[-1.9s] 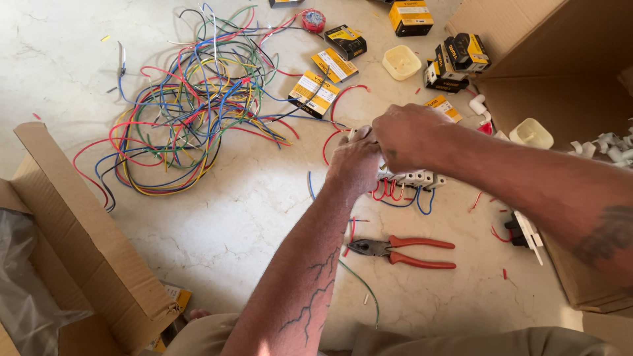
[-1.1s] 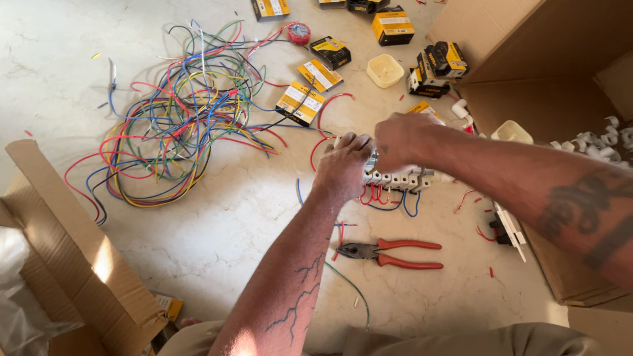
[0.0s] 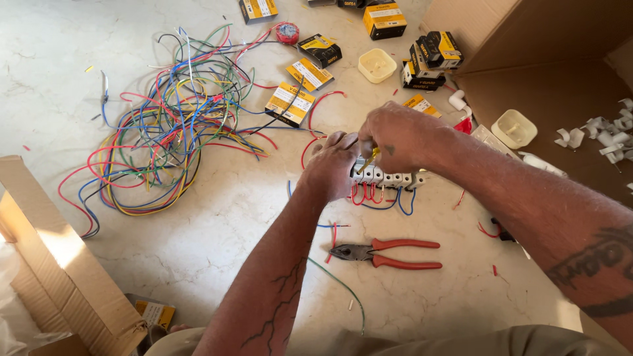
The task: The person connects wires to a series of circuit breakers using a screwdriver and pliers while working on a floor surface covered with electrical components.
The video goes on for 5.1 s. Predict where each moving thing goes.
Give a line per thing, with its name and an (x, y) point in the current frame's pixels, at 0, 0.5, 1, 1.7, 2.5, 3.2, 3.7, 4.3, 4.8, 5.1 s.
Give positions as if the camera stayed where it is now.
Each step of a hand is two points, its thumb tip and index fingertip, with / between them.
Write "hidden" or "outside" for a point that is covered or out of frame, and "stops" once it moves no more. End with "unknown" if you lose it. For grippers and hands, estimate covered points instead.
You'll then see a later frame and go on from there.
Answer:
yellow screwdriver: (371, 158) (368, 157) (365, 154) (365, 155) (364, 163) (368, 163) (366, 163) (376, 227) (414, 226) (414, 226)
left hand: (350, 174)/(367, 142) (344, 179)/(366, 143) (346, 179)/(362, 149) (346, 181)/(361, 146) (347, 184)/(358, 153) (346, 184)/(360, 145) (344, 182)/(357, 145) (340, 184)/(360, 139) (351, 183)/(359, 139) (352, 184)/(359, 142)
right hand: (375, 162)/(372, 154) (370, 160)/(371, 155) (371, 162)/(373, 148) (370, 160)/(369, 149) (370, 158)/(364, 153) (373, 158)/(383, 152) (364, 158)/(376, 152) (370, 246)/(371, 223) (341, 200)/(352, 197) (346, 208)/(358, 209)

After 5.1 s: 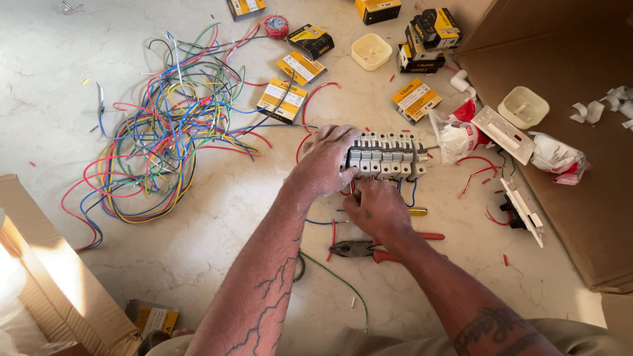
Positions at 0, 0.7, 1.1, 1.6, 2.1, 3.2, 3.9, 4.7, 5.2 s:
red-handled pliers: (373, 249) (373, 249) (373, 249) (373, 249) (373, 249) (373, 249) (373, 249) (378, 248) (388, 260)
double-pole circuit breaker: hidden hidden (328, 148) (328, 148) (328, 148) (328, 148) (309, 155) stops
single-pole circuit breaker: hidden hidden (341, 149) (341, 149) (341, 149) (341, 149) (327, 157) stops
looped red jumper wire: (353, 186) (354, 191) (354, 188) hidden hidden hidden (351, 187) (362, 187) (367, 189)
left hand: (355, 177)/(358, 133) (357, 174)/(361, 129) (338, 191)/(350, 173) (340, 187)/(339, 184) (340, 168)/(338, 173) (343, 170)/(347, 179) (310, 168)/(324, 178) (355, 183)/(349, 184) (352, 176)/(349, 176)
right hand: (350, 202)/(362, 202) (357, 201)/(361, 197) (355, 199)/(355, 195) (343, 195)/(355, 184) (349, 187)/(352, 184) (346, 177)/(352, 180) (357, 190)/(357, 184) (396, 268)/(383, 222) (393, 266)/(392, 247)

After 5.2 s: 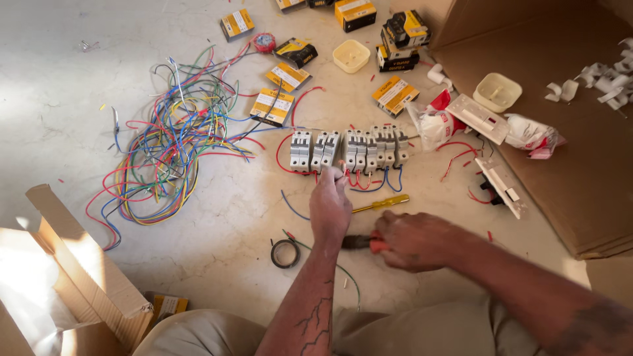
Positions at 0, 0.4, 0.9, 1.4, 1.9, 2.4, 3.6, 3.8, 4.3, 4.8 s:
red-handled pliers: (375, 242) (407, 196) (393, 192) (386, 188) (386, 190) (379, 196) (387, 187) (385, 185) (385, 189) (390, 190)
left hand: (343, 171)/(341, 172) (343, 168)/(348, 162) (346, 173)/(351, 169) (349, 176)/(352, 173) (350, 175)/(355, 173) (343, 171)/(353, 172) (352, 188)/(348, 176) (355, 181)/(350, 175) (383, 181)/(348, 170) (388, 182)/(356, 173)
right hand: (389, 254)/(388, 237) (412, 221)/(409, 222) (401, 213)/(405, 216) (395, 210)/(393, 206) (385, 206)/(403, 208) (378, 211)/(384, 217) (397, 206)/(404, 209) (391, 204)/(408, 201) (393, 209)/(409, 208) (403, 210)/(403, 216)

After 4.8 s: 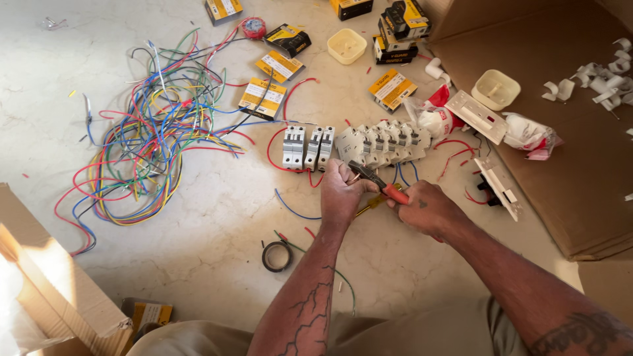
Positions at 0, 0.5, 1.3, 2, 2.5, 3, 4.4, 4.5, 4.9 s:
red-handled pliers: (386, 189) (389, 187) (386, 184) (377, 228) (382, 240) stops
short red wire: (315, 183) (315, 183) (315, 183) (315, 183) (318, 176) (332, 178) (331, 189) stops
left hand: (382, 179)/(350, 170) (382, 179)/(353, 174) (378, 184)/(356, 168) (319, 199)/(308, 178) (326, 188)/(321, 182) (342, 188)/(344, 183) (344, 201)/(349, 194) (336, 197)/(350, 189) (333, 196)/(345, 188)
right hand: (397, 207)/(396, 214) (388, 201)/(396, 218) (388, 206)/(391, 208) (404, 245)/(388, 223) (356, 188)/(360, 177) (345, 200)/(348, 191) (354, 193)/(360, 191) (361, 191)/(367, 202) (369, 186)/(360, 181)

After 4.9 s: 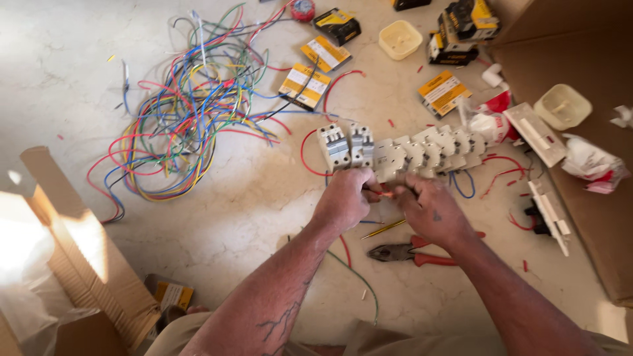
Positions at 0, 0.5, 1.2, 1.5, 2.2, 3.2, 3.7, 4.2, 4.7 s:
right hand: (400, 191)/(390, 184) (384, 199)/(398, 204) (380, 201)/(382, 191) (387, 194)/(382, 204) (388, 200)/(385, 193) (387, 191)/(394, 191) (387, 196)/(384, 198) (384, 199)/(382, 196) (388, 195)/(386, 193)

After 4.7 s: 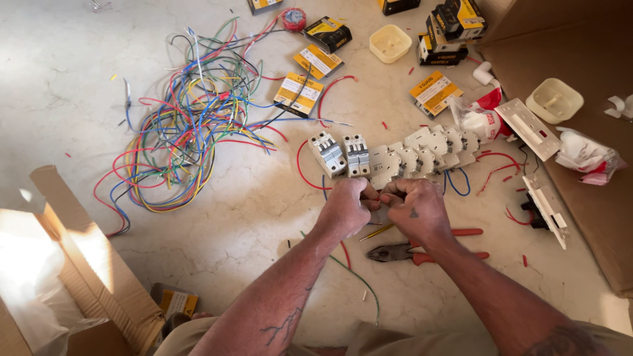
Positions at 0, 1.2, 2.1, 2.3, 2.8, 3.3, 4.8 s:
yellow screwdriver: (379, 230) (388, 228) (423, 171) (418, 174) (412, 183) (417, 185) (388, 170)
single-pole circuit breaker: (363, 155) (361, 155) (363, 162) (365, 165) (368, 171) stops
left hand: (364, 207)/(372, 201) (350, 167)/(349, 162) (347, 171)/(365, 140) (351, 169)/(370, 141) (348, 176)/(375, 154) (356, 175)/(376, 156) (361, 191)/(382, 128)
right hand: (387, 196)/(385, 194) (406, 222)/(403, 221) (404, 172)/(407, 162) (406, 176)/(409, 166) (401, 188)/(401, 175) (396, 189)/(403, 174) (367, 180)/(388, 163)

